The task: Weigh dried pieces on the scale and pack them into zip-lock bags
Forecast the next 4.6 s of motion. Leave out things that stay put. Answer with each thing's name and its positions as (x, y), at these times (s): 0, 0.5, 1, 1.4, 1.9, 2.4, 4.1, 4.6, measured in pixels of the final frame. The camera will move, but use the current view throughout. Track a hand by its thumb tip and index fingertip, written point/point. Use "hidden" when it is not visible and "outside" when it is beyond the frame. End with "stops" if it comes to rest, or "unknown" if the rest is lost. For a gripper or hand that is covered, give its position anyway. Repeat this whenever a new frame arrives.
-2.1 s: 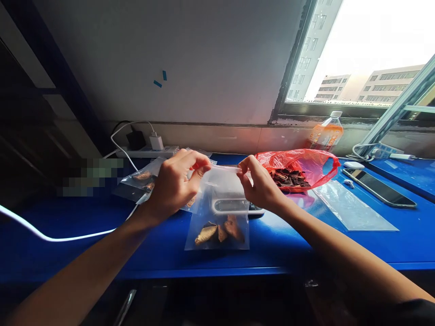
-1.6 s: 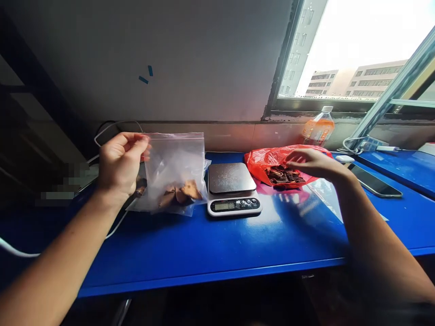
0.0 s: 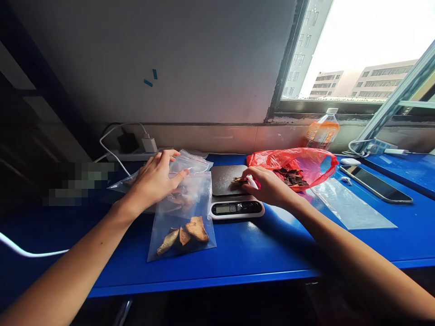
clear zip-lock bag of dried pieces: (183, 216) (182, 215) (182, 215) (169, 179) (163, 171) stops
left hand: (186, 171)/(178, 155) (186, 172)/(179, 156) (181, 175)/(180, 171) (167, 140)/(166, 136) (175, 146)/(169, 133) (179, 158)/(177, 151) (186, 160)/(189, 156) (192, 166)/(194, 162)
right hand: (245, 186)/(243, 182) (241, 186)/(237, 178) (239, 185)/(234, 183) (264, 167)/(254, 162) (288, 163)/(274, 153) (277, 168)/(275, 165) unknown

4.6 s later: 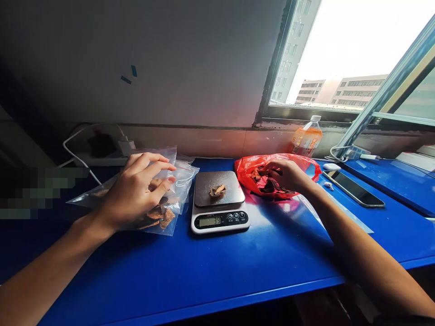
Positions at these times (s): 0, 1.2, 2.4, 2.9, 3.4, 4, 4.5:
tan dried piece: hidden hidden hidden hidden (281, 169) (222, 177) (224, 180)
left hand: (173, 177)/(176, 171) (189, 193)/(192, 189) (192, 202)/(196, 193) (195, 204)/(196, 199) (191, 203)/(194, 197) stops
right hand: (271, 172)/(263, 173) (269, 177)/(260, 181) (279, 173)/(270, 172) (271, 182)/(266, 184) (280, 171)/(278, 174) (222, 173)/(220, 171) (286, 176)/(279, 173)

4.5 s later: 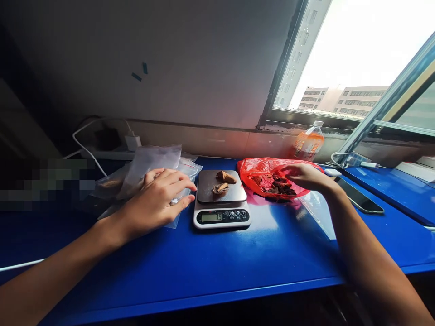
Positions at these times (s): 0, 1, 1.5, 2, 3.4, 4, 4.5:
dark dried piece: hidden hidden hidden hidden (259, 172) (233, 179) (230, 182)
right hand: (288, 178)/(281, 175) (277, 172)/(270, 163) unknown

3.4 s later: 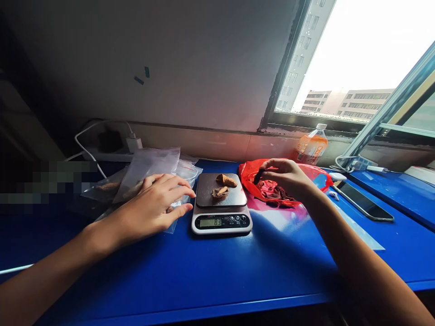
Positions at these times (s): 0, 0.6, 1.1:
dark dried piece: (260, 175) (233, 182) (230, 185)
right hand: (261, 175)/(259, 171) (239, 183)/(239, 180) (238, 185)/(234, 186)

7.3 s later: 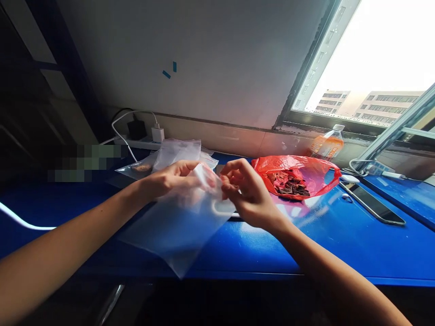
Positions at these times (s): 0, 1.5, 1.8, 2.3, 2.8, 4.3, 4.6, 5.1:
clear zip-lock bag with red seal line: (180, 219) (196, 239) (191, 243) (191, 256) (183, 251) (180, 241) (181, 239) (175, 236)
right hand: (224, 184)/(226, 177) (219, 195)/(218, 193) (220, 197)/(218, 199) (214, 204)/(207, 207) (217, 196)/(208, 198) (223, 199)/(215, 203) (218, 201)/(224, 206) (219, 198)/(231, 204)

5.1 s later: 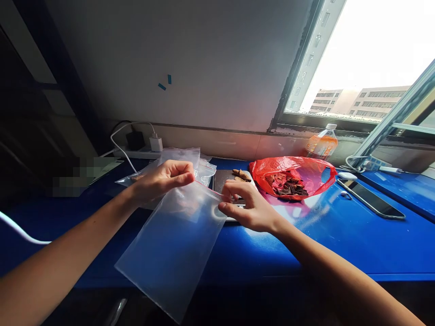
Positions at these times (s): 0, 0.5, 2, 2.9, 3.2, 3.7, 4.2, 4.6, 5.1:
clear zip-lock bag with red seal line: (175, 244) (190, 206) (182, 194) (181, 191) (182, 191) (182, 193) (186, 197) (183, 198) (183, 189)
curled dried brown piece: hidden hidden (239, 182) (238, 176) (239, 176) (239, 171) (239, 164) (210, 162) (179, 213)
tan dried piece: (243, 174) (243, 174) (243, 174) (237, 173) (238, 174) (237, 170) (236, 163) (207, 160) (176, 209)
dark dried piece: hidden hidden (243, 180) (240, 175) (240, 176) (240, 171) (240, 164) (211, 162) (164, 216)
left hand: (198, 177)/(185, 183) (222, 212)/(198, 148) (210, 193)/(195, 141) (209, 192)/(196, 142) (209, 192)/(197, 142) (211, 196)/(200, 148) (215, 202)/(206, 154) (216, 201)/(199, 146) (212, 193)/(188, 141)
right hand: (217, 204)/(230, 209) (214, 189)/(225, 199) (241, 176)/(245, 178) (234, 179)/(235, 174) (235, 177)/(237, 175) (237, 175)/(238, 173) (233, 170)/(232, 169) (206, 176)/(210, 173) (206, 157)/(210, 165)

